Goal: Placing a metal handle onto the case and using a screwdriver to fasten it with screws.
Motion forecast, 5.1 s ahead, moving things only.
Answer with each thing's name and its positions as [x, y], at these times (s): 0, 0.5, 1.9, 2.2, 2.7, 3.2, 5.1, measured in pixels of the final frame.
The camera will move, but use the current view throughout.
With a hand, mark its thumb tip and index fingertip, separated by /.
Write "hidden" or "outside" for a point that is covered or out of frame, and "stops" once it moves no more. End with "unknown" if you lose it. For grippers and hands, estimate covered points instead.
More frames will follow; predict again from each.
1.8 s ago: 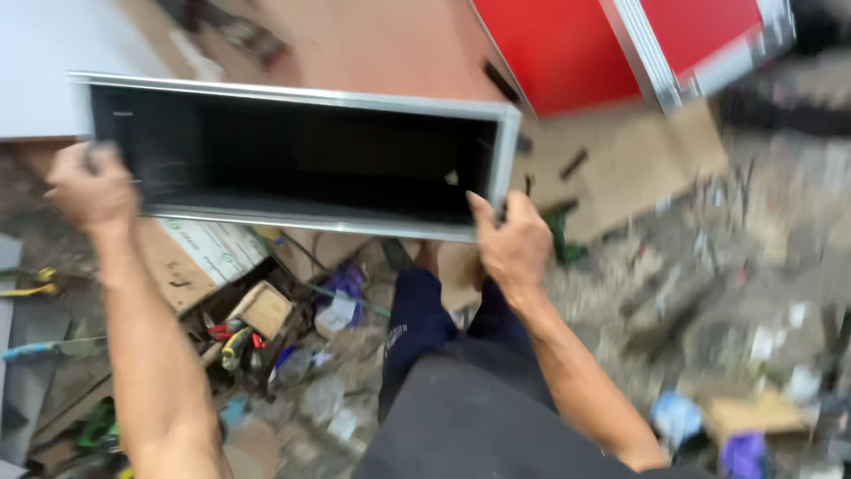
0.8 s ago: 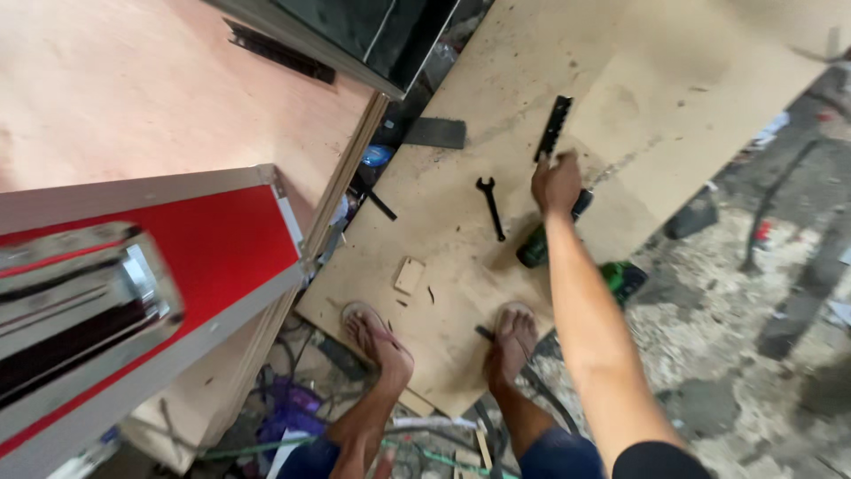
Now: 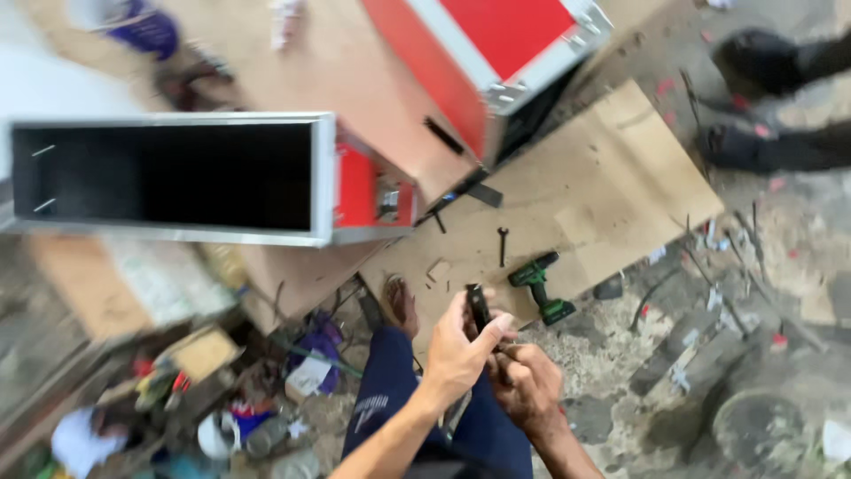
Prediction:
open red case with aluminium trim: [193, 180] [193, 180] [249, 228] [255, 228] [311, 226] [325, 215] [398, 143]
black perforated metal rail: [479, 311] [242, 237] [307, 163] [313, 168] [338, 183] [329, 183] [274, 119]
left hand: [507, 323]/[496, 303] [276, 229]/[292, 242] [333, 179]/[334, 164] [335, 172]/[337, 168] [343, 166]/[348, 160] [336, 161]/[347, 160] [307, 255]/[303, 255]
right hand: [492, 364]/[505, 365] [358, 326]/[364, 303] [357, 158]/[354, 163] [368, 156]/[367, 167] [391, 164]/[393, 169] [382, 156]/[392, 170] unknown

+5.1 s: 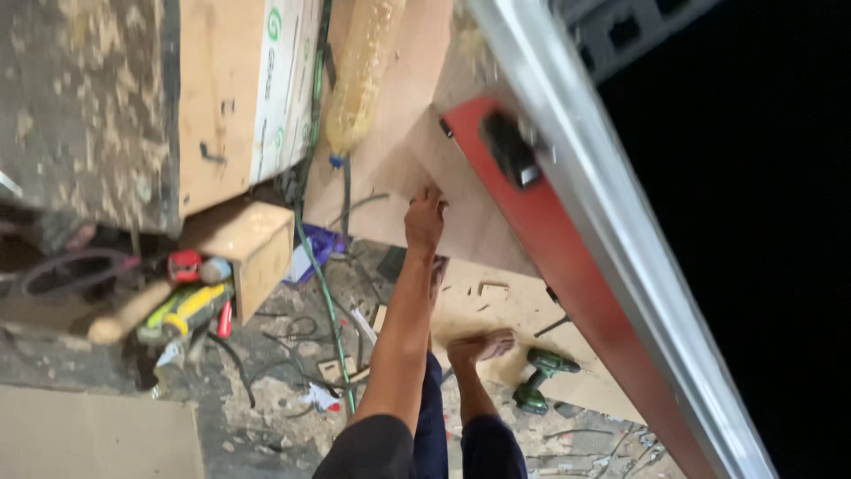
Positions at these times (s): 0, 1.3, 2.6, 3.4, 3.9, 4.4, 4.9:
open red case with aluminium trim: [678, 226] [678, 226] [678, 226] [716, 226] [735, 235] [747, 246] [757, 252]
black perforated metal rail: [638, 27] hidden outside outside outside outside outside
left hand: [449, 200]/[443, 193] [440, 215]/[438, 206] outside outside outside outside outside

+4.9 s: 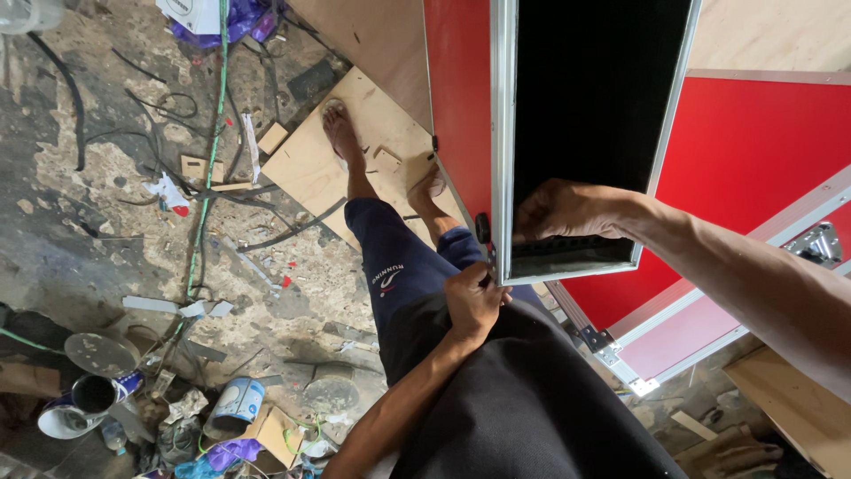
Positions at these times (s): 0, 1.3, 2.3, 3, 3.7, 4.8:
open red case with aluminium trim: [572, 140] [569, 137] [570, 133] [543, 109] [529, 2] outside
black perforated metal rail: [558, 246] [557, 247] [562, 246] [538, 237] [520, 236] [541, 238]
left hand: [512, 282]/[502, 292] [511, 281]/[501, 297] [517, 288]/[515, 300] [586, 227]/[583, 216] [574, 241]/[567, 227] [596, 220]/[586, 202]
right hand: [516, 248]/[519, 246] [512, 221]/[533, 246] [534, 195]/[546, 221] [595, 288]/[579, 268] [579, 278]/[581, 263] [589, 275]/[593, 267]

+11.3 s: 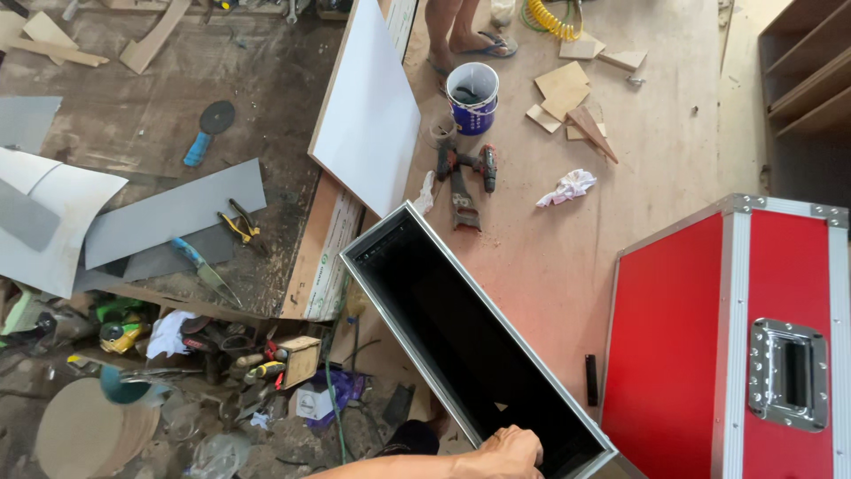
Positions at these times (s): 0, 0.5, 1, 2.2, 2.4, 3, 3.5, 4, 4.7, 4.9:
open red case with aluminium trim: [472, 353] [472, 353] [472, 353] [472, 353] [472, 353] [472, 353] [472, 353] [472, 353] [493, 386] [493, 392]
left hand: outside/[534, 473] [544, 463]/[542, 454] [541, 453]/[550, 457] outside/[537, 462] outside/[543, 457] outside/[540, 457] outside/[536, 455] outside/[534, 459] outside/[533, 464] outside/[535, 465]

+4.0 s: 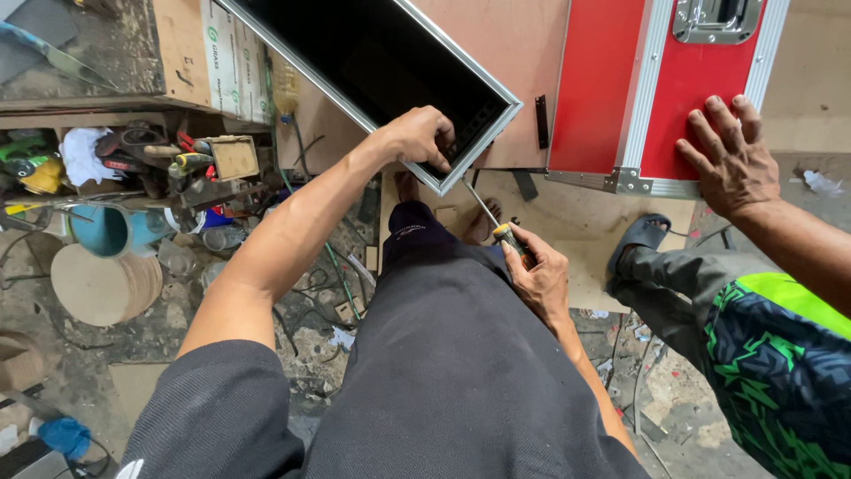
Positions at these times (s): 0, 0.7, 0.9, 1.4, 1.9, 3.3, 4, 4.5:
open red case with aluminium trim: [379, 73] [407, 104] [407, 109] [399, 99] [397, 100] [375, 60] [374, 71] [341, 65]
black perforated metal rail: [468, 130] [471, 132] [470, 133] [468, 132] [467, 134] [470, 129] [464, 130] [443, 148]
yellow and black screwdriver: [503, 232] [509, 229] [513, 225] [508, 228] [511, 228] [510, 221] [510, 218] [532, 217]
left hand: [454, 179]/[454, 159] [452, 184]/[451, 161] [453, 185]/[453, 161] [450, 183]/[447, 161] [452, 184]/[449, 161] [460, 176]/[457, 158] [455, 176]/[454, 159] [431, 176]/[424, 174]
right hand: [507, 254]/[509, 234] [518, 258]/[526, 240] [524, 250]/[522, 228] [512, 255]/[522, 231] [515, 252]/[522, 234] [513, 244]/[513, 217] [509, 232]/[502, 213] [532, 245]/[542, 217]

